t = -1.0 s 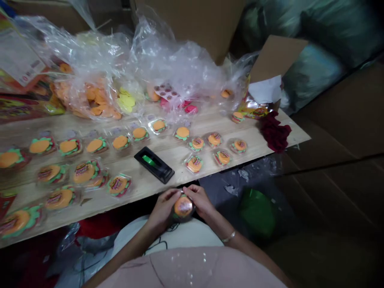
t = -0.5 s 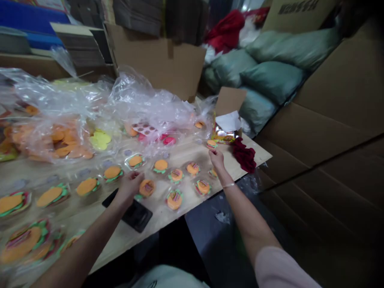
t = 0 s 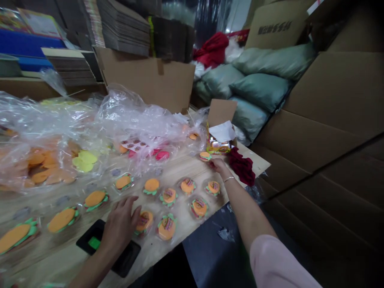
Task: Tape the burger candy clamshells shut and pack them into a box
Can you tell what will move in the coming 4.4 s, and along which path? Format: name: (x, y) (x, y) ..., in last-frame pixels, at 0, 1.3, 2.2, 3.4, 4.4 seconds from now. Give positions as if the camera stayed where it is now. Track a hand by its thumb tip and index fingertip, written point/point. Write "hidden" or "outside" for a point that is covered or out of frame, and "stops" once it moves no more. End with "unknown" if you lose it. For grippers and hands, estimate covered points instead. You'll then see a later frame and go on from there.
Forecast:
left hand: (139, 206)/(139, 200) outside outside outside outside

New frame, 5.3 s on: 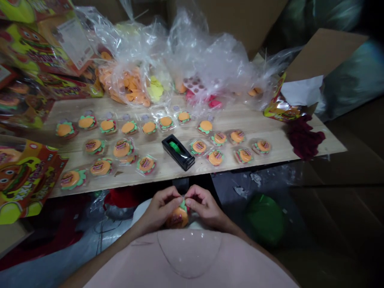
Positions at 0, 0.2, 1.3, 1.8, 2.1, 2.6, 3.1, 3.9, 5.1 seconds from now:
burger candy clamshell: (178, 215) (177, 215) (180, 192) (179, 191) (175, 192) (172, 206) (171, 203) (173, 207) (192, 192)
left hand: (184, 198)/(181, 205) (183, 199)/(179, 205) (174, 176)/(171, 181) (172, 178)/(173, 181) (170, 183)/(172, 184) (177, 186)/(177, 196) (178, 185)/(176, 194) (181, 189)/(178, 198) (186, 186)/(185, 187)
right hand: (186, 200)/(187, 202) (186, 201)/(186, 202) (178, 176)/(179, 175) (180, 176)/(182, 177) (183, 179)/(187, 185) (186, 156)/(188, 159) (192, 164)/(195, 168) (187, 192)/(185, 195) (204, 180)/(205, 185)

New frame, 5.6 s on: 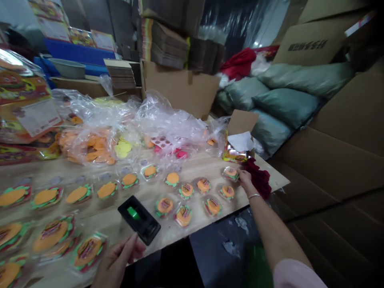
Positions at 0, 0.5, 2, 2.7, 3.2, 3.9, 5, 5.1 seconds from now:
burger candy clamshell: (172, 179) (174, 178) outside (126, 280) outside outside (113, 283) (112, 281)
right hand: (241, 160)/(240, 160) (183, 173)/(183, 174) (146, 280)/(150, 286) outside/(146, 282) (144, 284)/(149, 286) outside (152, 227)/(156, 232) (156, 230)/(159, 233)

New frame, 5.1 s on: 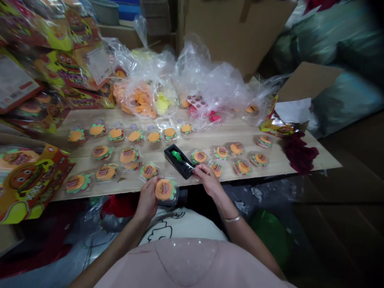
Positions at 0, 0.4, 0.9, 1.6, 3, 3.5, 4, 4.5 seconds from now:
burger candy clamshell: (165, 190) (166, 186) (168, 186) (170, 184) (178, 197) (179, 197) (179, 197) (176, 215)
left hand: (160, 177)/(163, 178) (162, 172)/(164, 174) (162, 172)/(165, 174) (163, 173)/(165, 175) (175, 186)/(181, 189) (174, 186)/(178, 188) (175, 185)/(179, 191) (178, 202)/(176, 205)
right hand: (194, 169)/(195, 172) (191, 183)/(191, 186) (186, 184)/(187, 185) (180, 188)/(182, 194) (186, 188)/(187, 190) (184, 184)/(184, 187) (184, 185)/(183, 190) (181, 203)/(183, 205)

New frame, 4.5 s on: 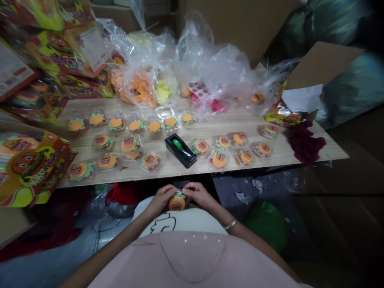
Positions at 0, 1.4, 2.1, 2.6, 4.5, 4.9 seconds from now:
burger candy clamshell: (177, 202) (190, 191) (188, 201) (190, 187) (195, 132) (195, 132)
burger candy clamshell: (188, 118) (188, 118) (188, 118) (188, 118) (187, 110) (185, 108)
left hand: (178, 190)/(177, 193) (184, 190)/(185, 182) (187, 189)/(188, 189) (188, 173)/(187, 179) (182, 105)/(184, 110) (181, 106)/(184, 105)
right hand: (182, 191)/(183, 193) (199, 184)/(199, 187) (191, 189)/(192, 191) (195, 174)/(195, 178) (192, 109)/(193, 114) (193, 109)/(195, 115)

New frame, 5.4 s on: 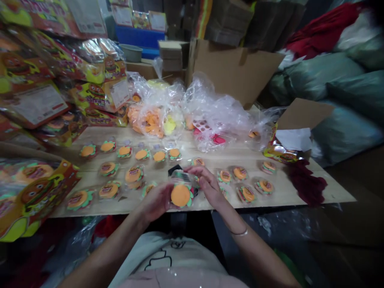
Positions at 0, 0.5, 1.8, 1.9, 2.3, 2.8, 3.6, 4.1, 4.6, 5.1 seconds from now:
burger candy clamshell: (181, 194) (173, 218) (173, 248) (178, 244) (171, 247) (176, 238) (180, 237) (181, 230) (179, 234) (174, 223)
left hand: (176, 182)/(183, 181) (166, 204)/(171, 198) (177, 228)/(173, 228) (173, 232)/(176, 226) (177, 223)/(174, 227) (172, 227)/(175, 225) (177, 221)/(179, 221) (180, 214)/(178, 217) (180, 217)/(180, 215) (175, 206)/(175, 207)
right hand: (201, 176)/(190, 173) (187, 206)/(186, 206) (184, 226)/(186, 231) (189, 226)/(191, 232) (179, 227)/(180, 230) (188, 225)/(190, 230) (188, 219)/(191, 227) (190, 213)/(191, 222) (193, 187)/(193, 190) (196, 197)/(198, 202)

